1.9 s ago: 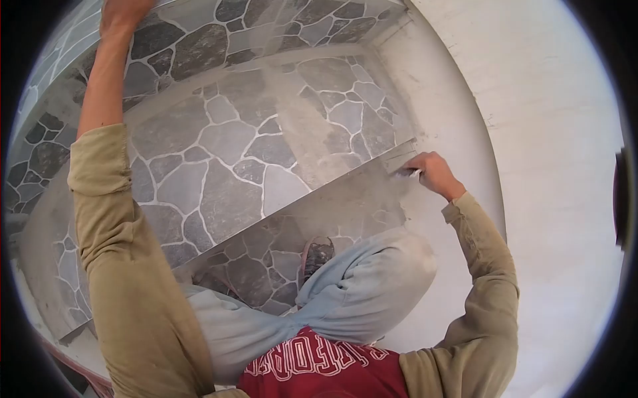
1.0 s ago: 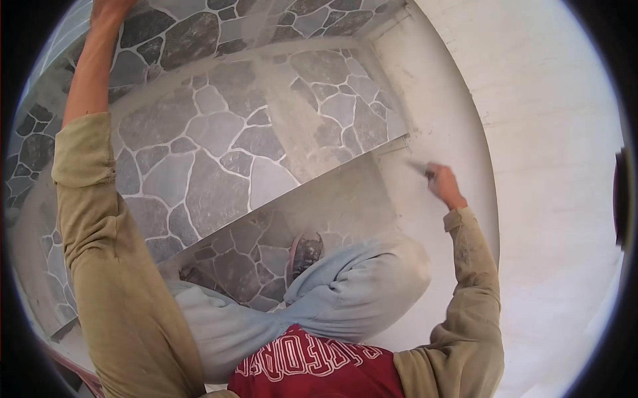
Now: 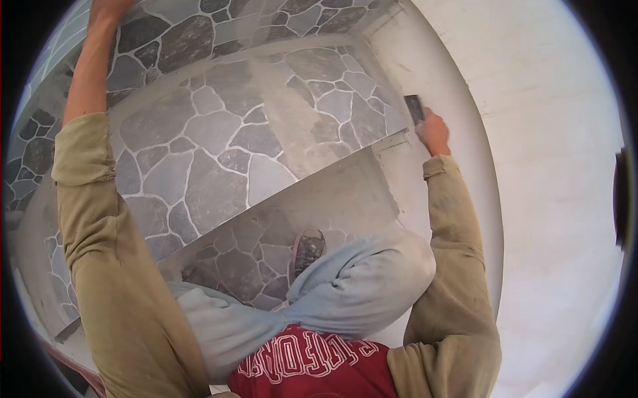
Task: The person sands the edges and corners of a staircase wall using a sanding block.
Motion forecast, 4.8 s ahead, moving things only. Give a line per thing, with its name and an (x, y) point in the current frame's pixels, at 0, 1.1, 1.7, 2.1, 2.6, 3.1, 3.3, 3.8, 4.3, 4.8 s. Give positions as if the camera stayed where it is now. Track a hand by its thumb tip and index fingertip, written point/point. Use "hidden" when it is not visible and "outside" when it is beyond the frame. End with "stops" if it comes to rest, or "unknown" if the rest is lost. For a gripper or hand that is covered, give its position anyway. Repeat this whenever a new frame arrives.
flat metal scraper with wooden grip: (415, 108) (363, 81) (198, 83) (191, 84) (193, 84) (193, 85) (193, 86) (179, 90) (164, 94) (129, 107)
right hand: (422, 121)/(422, 117) (373, 92)/(372, 84) (218, 77)/(211, 69) (212, 75)/(211, 69) (215, 80)/(213, 75) (216, 83)/(215, 74) (214, 84)/(214, 75) (203, 81)/(203, 75) (186, 90)/(178, 85) (152, 95)/(142, 91)

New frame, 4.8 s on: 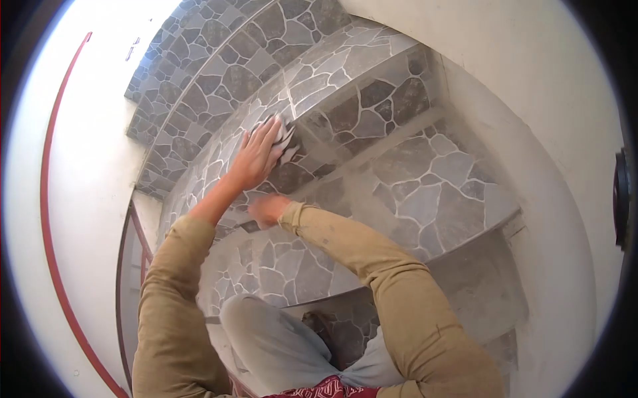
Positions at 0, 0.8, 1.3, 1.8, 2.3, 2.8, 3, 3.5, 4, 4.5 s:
flat metal scraper with wooden grip: (250, 226) (243, 240) (234, 248) (234, 253) (233, 258) (229, 256) (228, 256) hidden hidden hidden
black-and-white patterned cloth: (279, 139) (295, 126) (299, 127) (386, 62) (256, 164) (360, 83) (273, 153) (356, 84) (369, 82) (410, 74)
left hand: (282, 144)/(280, 116) (303, 125)/(299, 96) (310, 126)/(300, 95) (406, 70)/(390, 43) (276, 158)/(268, 123) (379, 90)/(373, 51) (285, 149)/(284, 118) (373, 104)/(385, 78) (373, 105)/(388, 80) (412, 85)/(428, 63)
right hand: (263, 219)/(259, 216) (257, 233)/(253, 231) (246, 240)/(240, 237) (245, 236)/(241, 232) (247, 249)/(244, 247) (231, 243)/(227, 240) (242, 248)/(238, 245) (239, 249)/(221, 246) (221, 251)/(209, 248) (229, 249)/(206, 240)

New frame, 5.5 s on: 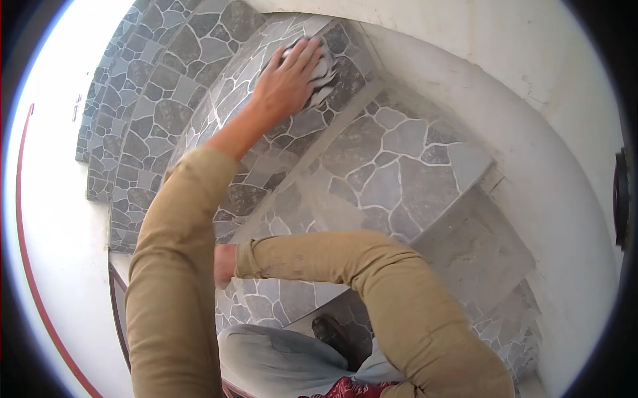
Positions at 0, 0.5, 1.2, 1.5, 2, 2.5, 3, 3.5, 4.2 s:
flat metal scraper with wooden grip: hidden (343, 52) (322, 41) (329, 49) (326, 44) (322, 34) (335, 28) (329, 35) (328, 33)
black-and-white patterned cloth: (307, 72) (241, 138) stops
left hand: (312, 81)/(318, 49) (234, 144)/(224, 112) (236, 142)/(227, 113) stops
right hand: (217, 282)/(199, 280) (343, 97)/(332, 72) (329, 60)/(331, 39) (330, 63)/(334, 42) (334, 57)/(339, 36) (329, 49)/(333, 28) (336, 46)/(344, 29) (334, 46)/(340, 29) (333, 52)/(336, 41)

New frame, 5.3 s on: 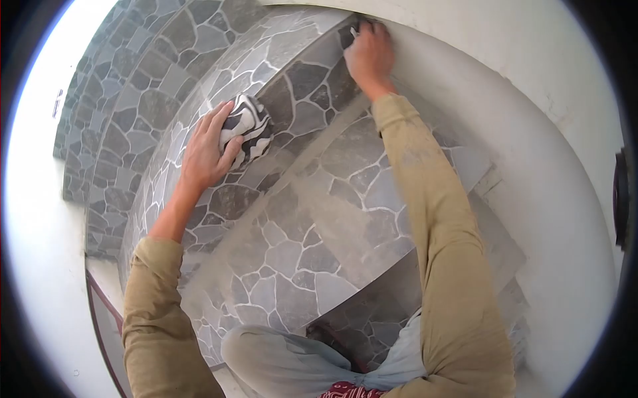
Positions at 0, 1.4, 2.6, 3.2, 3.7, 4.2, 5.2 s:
flat metal scraper with wooden grip: (355, 29) hidden hidden (87, 19) (168, 89) (155, 154) (178, 148)
black-and-white patterned cloth: (245, 129) (298, 13) (349, 25) (321, 38) (271, 75) (281, 60) (330, 57)
left hand: (238, 137)/(229, 102) (305, 7)/(294, 5) (350, 37)/(356, 15) (313, 62)/(329, 40) (164, 108)/(194, 79) (152, 152)/(140, 139) (177, 158)/(174, 142)
right hand: (354, 37)/(360, 29) outside (41, 172)/(38, 123) (115, 56)/(96, 40) (184, 99)/(165, 70) (243, 89)/(253, 69) (307, 67)/(320, 49)

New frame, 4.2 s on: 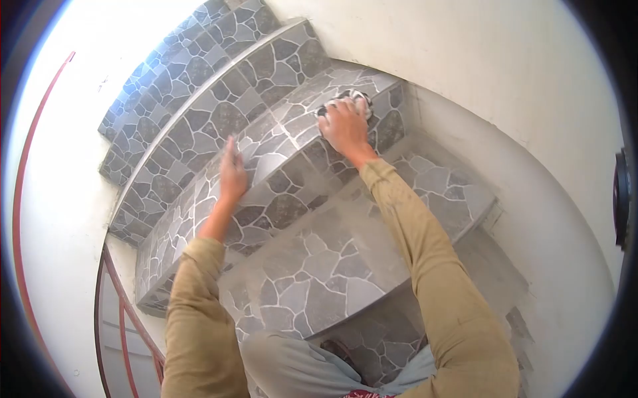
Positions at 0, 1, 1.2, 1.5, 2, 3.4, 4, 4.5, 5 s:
flat metal scraper with wooden grip: (235, 151) (254, 153) (255, 155) (255, 154) (255, 156) (246, 144) (268, 183) (367, 136) (381, 125)
black-and-white patterned cloth: (349, 105) (382, 110) (399, 93) (395, 99) (389, 102) (307, 175) (274, 217) (261, 169) (268, 155)
left hand: (234, 149)/(225, 135) (253, 161)/(251, 148) (254, 161)/(252, 149) (255, 159)/(254, 147) (254, 162)/(254, 150) (235, 137)/(240, 141) (240, 170)/(254, 170) (259, 145)/(252, 140) (275, 155)/(270, 145)
right hand: (322, 120)/(330, 108) (367, 114)/(378, 103) (397, 93)/(404, 85) (391, 93)/(397, 88) (393, 93)/(396, 91) (314, 151)/(320, 147) (304, 172)/(310, 139) (370, 131)/(371, 137) (388, 112)/(392, 118)

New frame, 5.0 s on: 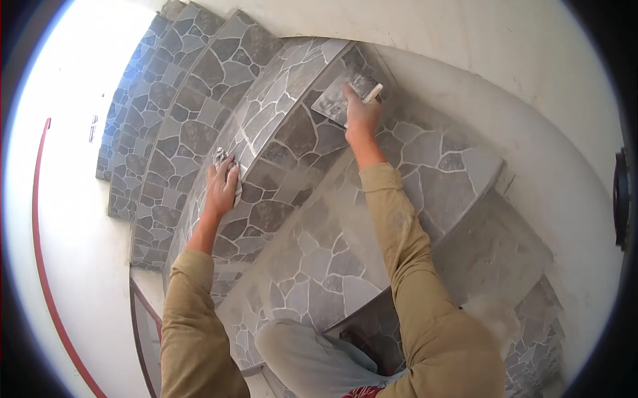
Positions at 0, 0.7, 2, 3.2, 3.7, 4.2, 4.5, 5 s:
flat metal scraper with wooden grip: (345, 99) (343, 86) (350, 74) (351, 75) (352, 74) (350, 75) (346, 83) (347, 79)
right hand: (346, 82)/(357, 86) (344, 72)/(352, 75) (355, 69)/(361, 72) (355, 68)/(358, 69) stops

